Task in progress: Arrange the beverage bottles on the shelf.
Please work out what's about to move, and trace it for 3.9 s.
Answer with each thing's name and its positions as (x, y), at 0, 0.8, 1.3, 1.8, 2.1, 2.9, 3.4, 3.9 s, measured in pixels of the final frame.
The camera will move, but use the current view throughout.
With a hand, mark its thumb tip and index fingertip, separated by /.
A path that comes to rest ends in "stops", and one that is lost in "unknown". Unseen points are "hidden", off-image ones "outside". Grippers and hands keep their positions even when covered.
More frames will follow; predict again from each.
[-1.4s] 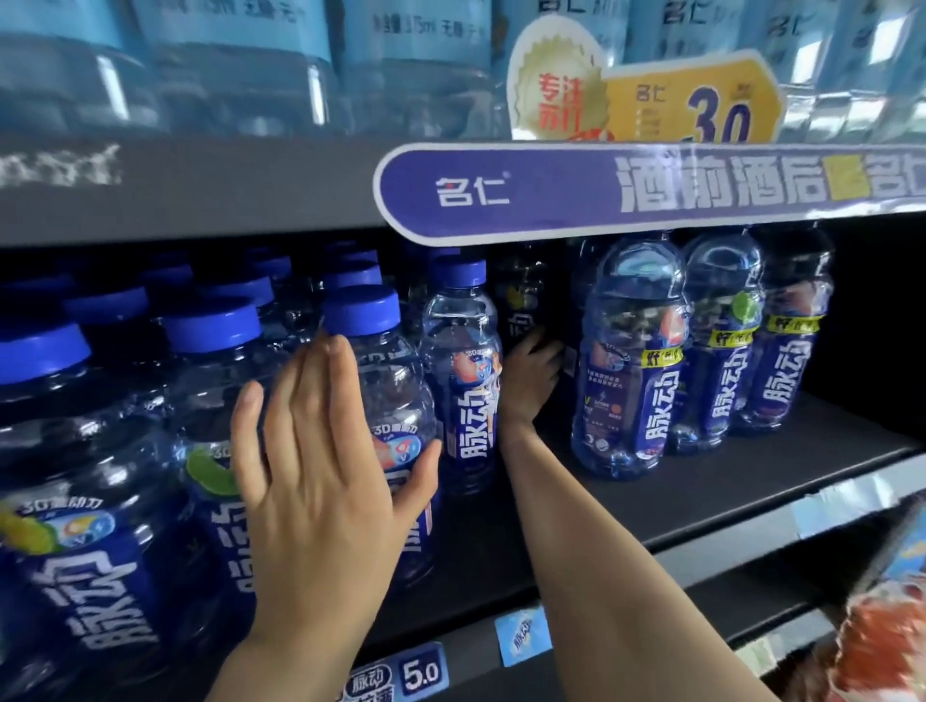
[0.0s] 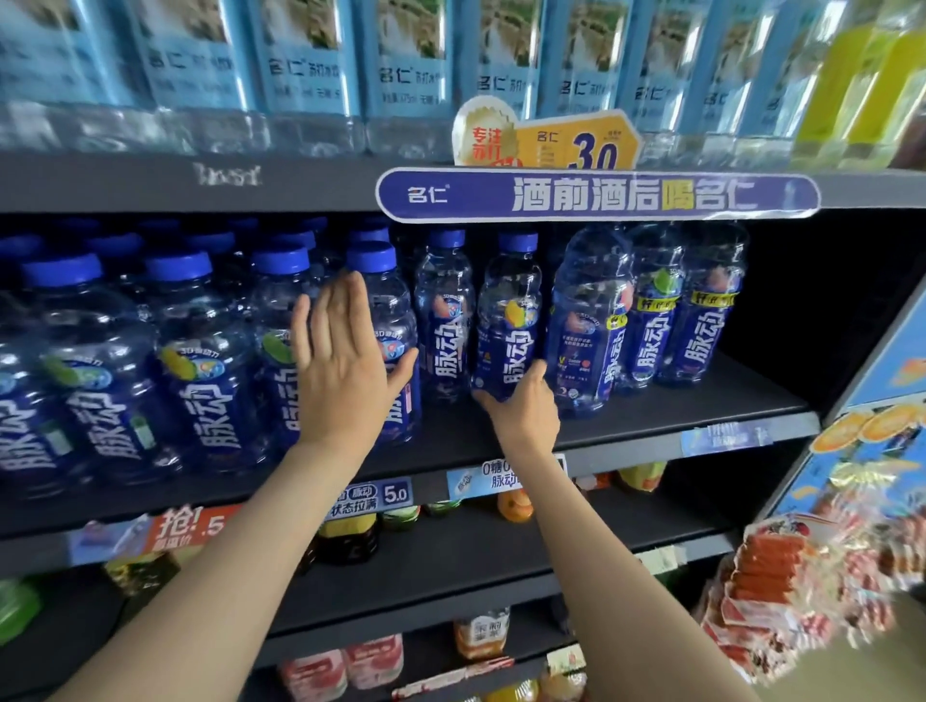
small blue drink bottle with yellow fruit label: (508, 321) (459, 342) stops
large blue drink bottle with peach label: (590, 318) (590, 318) (585, 313) (548, 310) (540, 316) (560, 311) (556, 310) (578, 305)
large blue drink bottle with lime label: (650, 307) (650, 307) (650, 307) (650, 307) (642, 303) (670, 304) (678, 304) (678, 304)
large blue drink bottle with peach label: (706, 304) (706, 304) (706, 304) (706, 304) (706, 304) (706, 304) (736, 299) (763, 300)
left hand: (409, 343)/(346, 278) (402, 420)/(353, 410) (439, 388)/(414, 362) (593, 389)/(546, 345) (591, 367)/(540, 346) (607, 363)/(559, 344) (608, 364)/(565, 346) (534, 386)/(522, 342)
right hand: (477, 387)/(531, 367) (432, 416)/(490, 384) (518, 364)/(563, 345) (576, 341)/(609, 326) (623, 339)/(680, 304) (647, 337)/(691, 313) (727, 347)/(755, 305) (611, 349)/(625, 310)

